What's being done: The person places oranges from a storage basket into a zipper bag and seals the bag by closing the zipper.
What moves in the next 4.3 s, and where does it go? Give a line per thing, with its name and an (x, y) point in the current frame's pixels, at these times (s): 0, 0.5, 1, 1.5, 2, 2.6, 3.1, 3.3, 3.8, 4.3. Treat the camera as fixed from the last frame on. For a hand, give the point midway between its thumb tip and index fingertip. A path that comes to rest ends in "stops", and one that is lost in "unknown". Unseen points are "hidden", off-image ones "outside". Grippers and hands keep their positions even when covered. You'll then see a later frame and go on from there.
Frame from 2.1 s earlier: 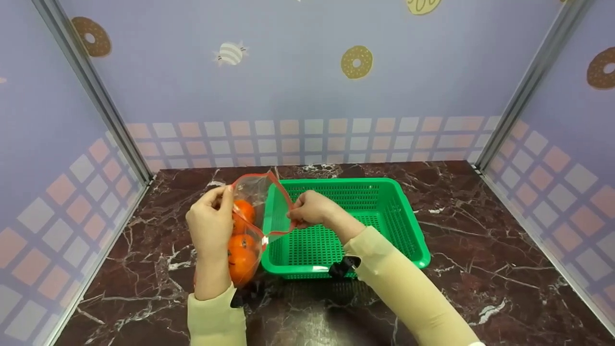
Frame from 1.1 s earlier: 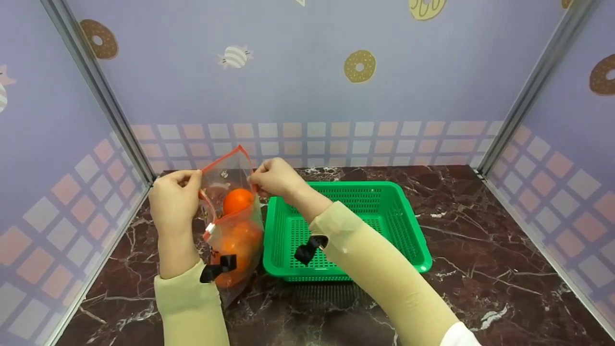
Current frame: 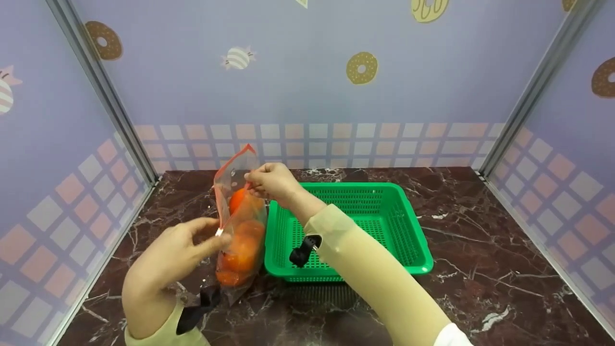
clear zipper bag of oranges: (239, 224) (239, 223) (223, 218) (214, 216) (210, 218) (209, 218) (211, 218) (212, 219) (218, 218) (219, 217)
left hand: (227, 224) (223, 237) (183, 208) (165, 182) (150, 182) (138, 190) (144, 188) (146, 187) (159, 185) (163, 185)
right hand: (244, 174) (244, 174) (252, 169) (267, 166) (266, 168) (271, 164) (253, 151) (229, 153) (178, 176) (168, 186)

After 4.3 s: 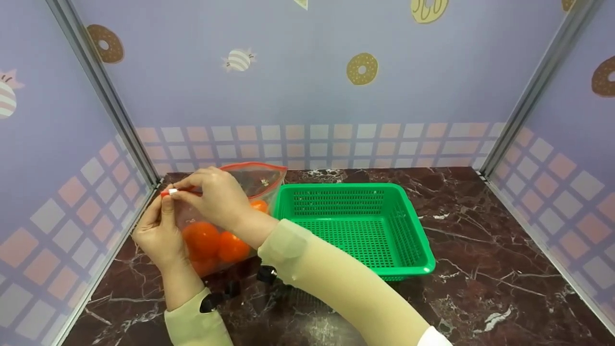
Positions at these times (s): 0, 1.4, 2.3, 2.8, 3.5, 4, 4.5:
right hand: (171, 188) (181, 190) (188, 190) (192, 189) (200, 187) (206, 185) (211, 184)

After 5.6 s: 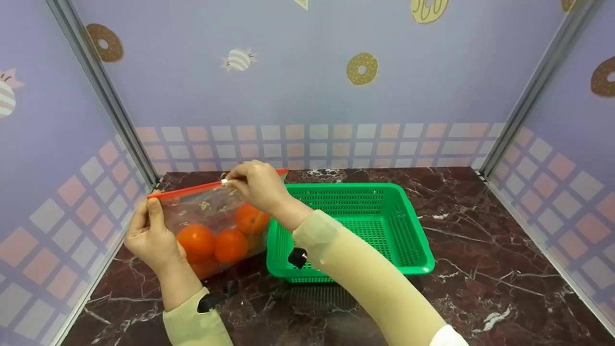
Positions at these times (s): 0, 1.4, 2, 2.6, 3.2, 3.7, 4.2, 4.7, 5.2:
right hand: (223, 180) (237, 176) (245, 175) (252, 173) (258, 172) (262, 172) (267, 171) (271, 171) (274, 171)

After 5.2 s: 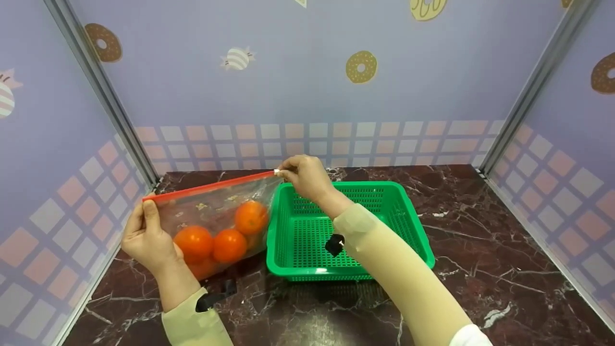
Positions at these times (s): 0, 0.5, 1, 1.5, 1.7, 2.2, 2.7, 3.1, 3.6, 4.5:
clear zipper bag of oranges: (212, 222) (213, 222) (213, 222) (223, 223) (227, 224) (227, 226) (220, 231) (213, 233) (212, 234) (221, 233)
left hand: (147, 192) (147, 192) (146, 192) (175, 185) (194, 186) (237, 190) (191, 186) (168, 216) (175, 230) (225, 218)
right hand: (274, 169) (277, 169) (260, 185) (226, 225) (228, 224) (224, 234) (239, 223) (234, 216) (243, 203) (269, 188)

